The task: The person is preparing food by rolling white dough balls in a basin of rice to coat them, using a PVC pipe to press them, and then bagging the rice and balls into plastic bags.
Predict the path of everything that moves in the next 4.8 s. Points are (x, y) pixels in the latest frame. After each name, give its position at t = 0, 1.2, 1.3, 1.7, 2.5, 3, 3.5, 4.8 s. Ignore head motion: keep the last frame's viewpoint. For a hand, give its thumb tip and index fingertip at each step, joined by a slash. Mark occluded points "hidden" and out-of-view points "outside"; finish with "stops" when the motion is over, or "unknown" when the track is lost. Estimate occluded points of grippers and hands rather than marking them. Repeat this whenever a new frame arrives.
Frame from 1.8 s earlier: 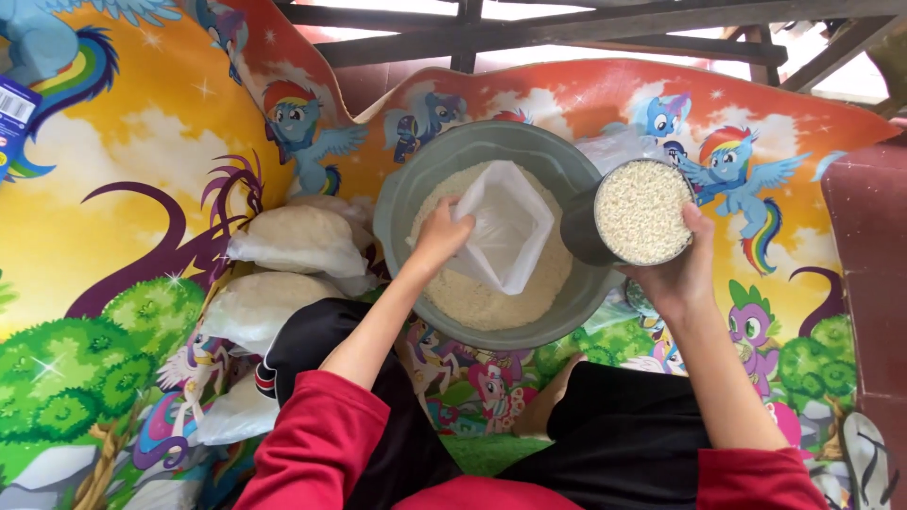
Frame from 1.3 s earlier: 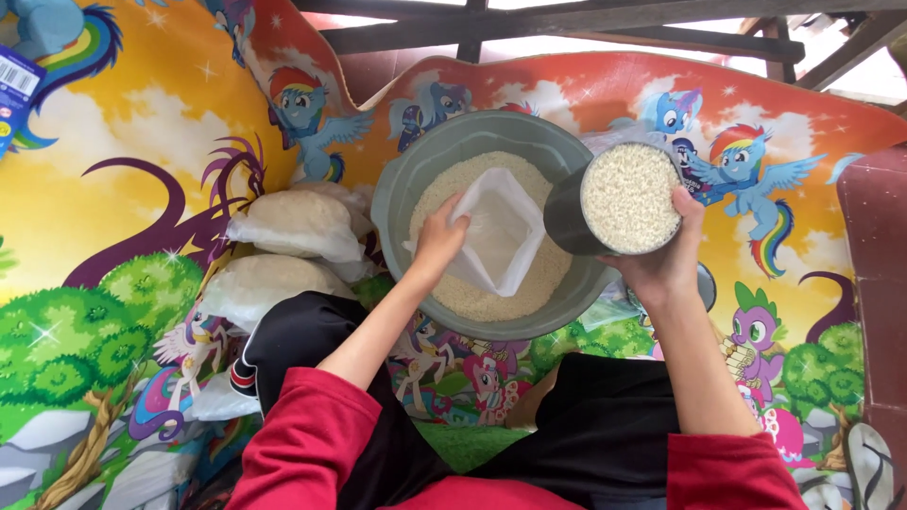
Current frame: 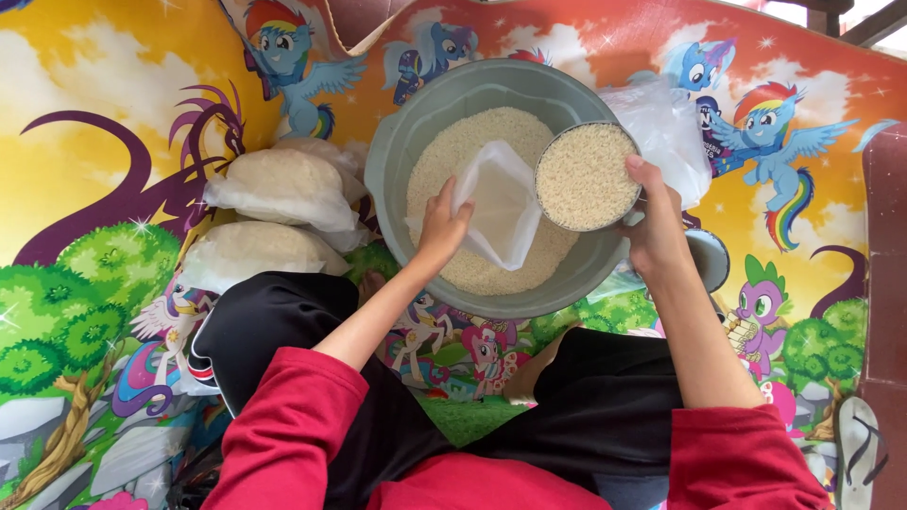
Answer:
metal measuring cup: (590, 177) (563, 197) (561, 198) (561, 201) (564, 200) (565, 199) (567, 197) (576, 194)
clear plastic bag with open top: (496, 205) (492, 224) stops
left hand: (472, 202)/(453, 179) (465, 216)/(456, 195) stops
right hand: (623, 141)/(620, 161) (582, 173)/(596, 183) (579, 175)/(594, 185) (570, 177)/(594, 184) (559, 176)/(592, 184) (547, 179)/(594, 179) (546, 177)/(598, 176) (560, 178)/(622, 171)

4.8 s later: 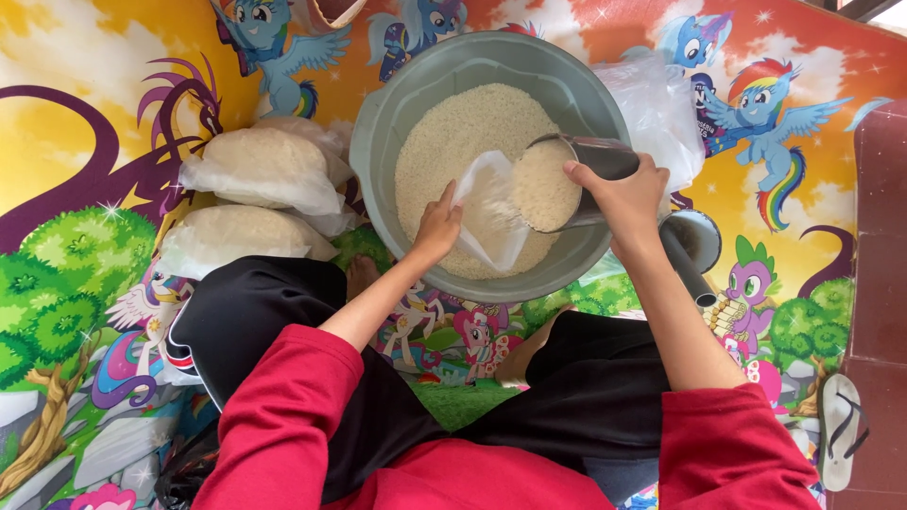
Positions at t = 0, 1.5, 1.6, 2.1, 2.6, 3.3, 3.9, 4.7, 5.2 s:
metal measuring cup: (575, 181) (578, 175) (578, 175) (580, 172) (583, 169) (589, 163) (592, 160) stops
right hand: (559, 164)/(623, 157) (558, 164)/(629, 146) (556, 164)/(629, 145) (555, 165)/(631, 142) (551, 165)/(634, 138) (553, 164)/(642, 132) (554, 164)/(649, 129) (554, 162)/(653, 125) (546, 164)/(650, 119)

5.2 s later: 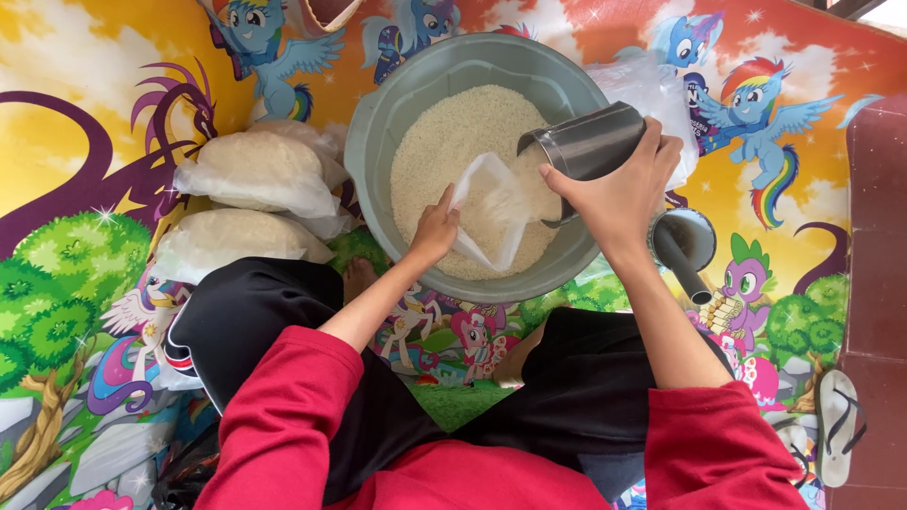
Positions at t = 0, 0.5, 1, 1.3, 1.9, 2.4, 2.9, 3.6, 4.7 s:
metal measuring cup: (584, 153) (581, 150) (581, 149) (581, 147) (581, 145) (580, 142) (578, 141) (579, 139) (570, 134)
right hand: (540, 164)/(641, 118) (534, 166)/(638, 115) (534, 164)/(641, 111) (531, 164)/(641, 110) (531, 163)/(643, 106) (526, 163)/(642, 103) (521, 164)/(641, 98) (533, 167)/(639, 100) (521, 166)/(630, 97)

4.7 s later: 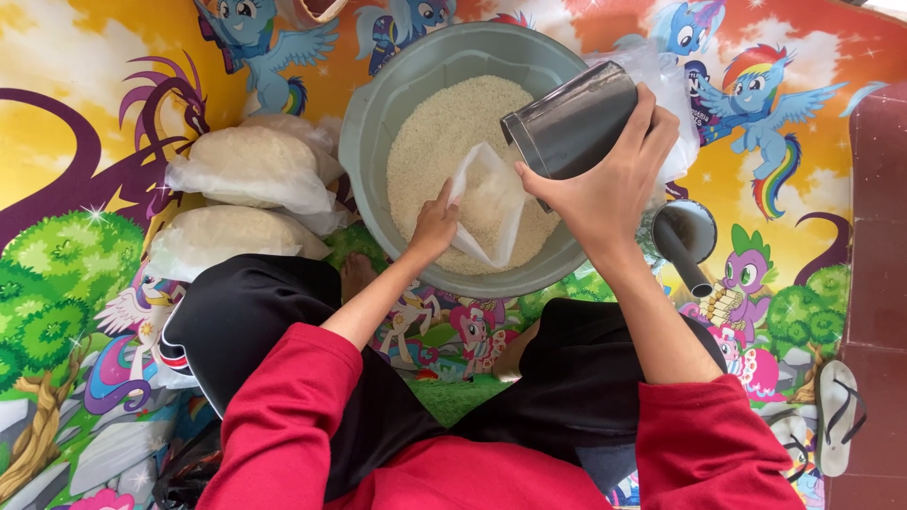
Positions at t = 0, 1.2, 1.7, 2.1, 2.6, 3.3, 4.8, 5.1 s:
metal measuring cup: (571, 125) (568, 125) (565, 126) (556, 128) (541, 137) (548, 140) (610, 200) (568, 216)
clear plastic bag with open top: (486, 205) (484, 206) (485, 206) (483, 206) (482, 209) (487, 208) (484, 199) (449, 192)
left hand: (455, 204)/(449, 181) (454, 205)/(450, 181) (454, 204)/(449, 180) (454, 205)/(449, 181) (455, 205)/(450, 180) (455, 204)/(454, 181) (427, 183)/(433, 171) (392, 162)/(400, 147)
right hand: (521, 158)/(634, 85) (515, 164)/(630, 87) (513, 165)/(632, 87) (510, 171)/(622, 92) (497, 179)/(602, 100) (503, 181)/(605, 102) (653, 204)/(622, 227) (600, 217)/(589, 214)

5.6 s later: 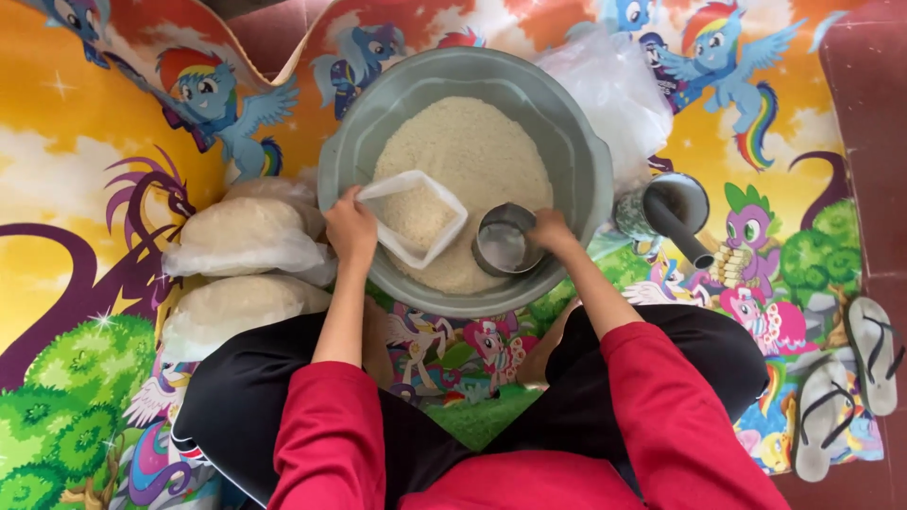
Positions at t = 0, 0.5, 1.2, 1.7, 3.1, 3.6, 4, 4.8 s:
metal measuring cup: (509, 239) (505, 224) (484, 182) (414, 132) (525, 185) (505, 231) stops
clear plastic bag with open top: (414, 218) (408, 216) (406, 208) (405, 204) (408, 204) (410, 200) (412, 210) (460, 151)
left hand: (354, 203)/(360, 190) (364, 205)/(360, 189) (367, 205)/(370, 192) (368, 202)/(371, 190) (371, 197)/(372, 187) (372, 195)/(371, 186) (374, 204)/(371, 197) (401, 141)/(400, 135)
right hand: (531, 235)/(532, 223) (537, 212)/(540, 206) (484, 178)/(526, 152) (441, 159)/(408, 173) (534, 222)/(532, 151) (508, 216)/(508, 197) (437, 213)/(462, 185) (524, 134)/(520, 131)

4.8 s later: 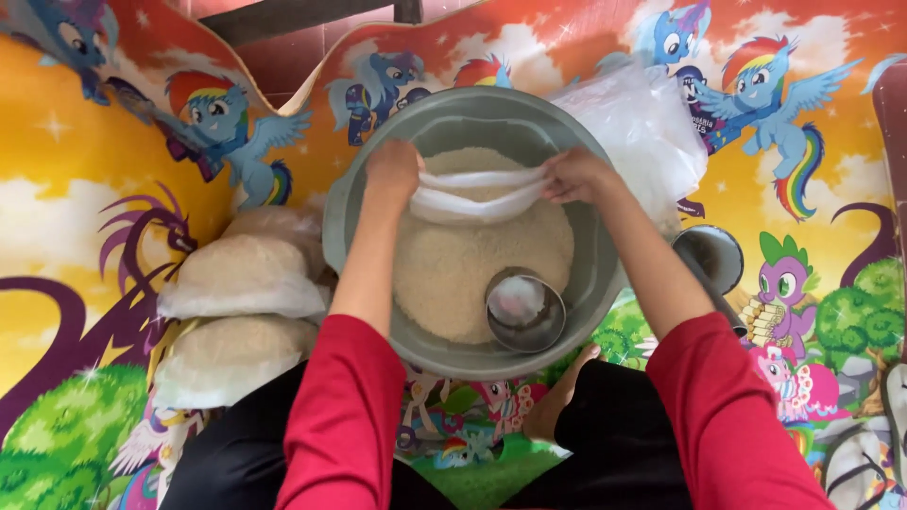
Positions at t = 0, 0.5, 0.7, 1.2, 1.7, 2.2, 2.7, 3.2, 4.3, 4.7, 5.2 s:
metal measuring cup: (524, 310) (524, 310) (524, 310) (516, 291) (446, 285) (448, 276) (479, 289) (502, 280) (417, 264) (423, 274) (423, 274)
clear plastic bag with open top: (478, 195) (469, 163) (465, 158) (471, 180) stops
dark gray PVC pipe: (716, 300) (716, 300) (716, 300) (716, 300) (716, 300) (716, 300) (716, 300) (716, 300) (691, 280) (683, 285) (714, 241)
left hand: (414, 173)/(413, 166) (401, 135)/(411, 141) (420, 180)/(422, 178) (491, 284)/(485, 274) (424, 292)/(420, 281) (426, 286)/(423, 276) (454, 310)/(452, 299) (482, 287)/(481, 279) (404, 284)/(368, 272) (468, 301)/(433, 269) (607, 309)/(628, 256)
right hand: (546, 177)/(542, 171) (531, 156)/(528, 150) (515, 169)/(525, 141) (535, 249)/(537, 233) (546, 291)/(549, 276) (553, 279)/(554, 266) (579, 255)/(576, 249) (604, 258)/(599, 252) (710, 277)/(729, 265) (666, 300)/(677, 316) (693, 262)/(708, 265)

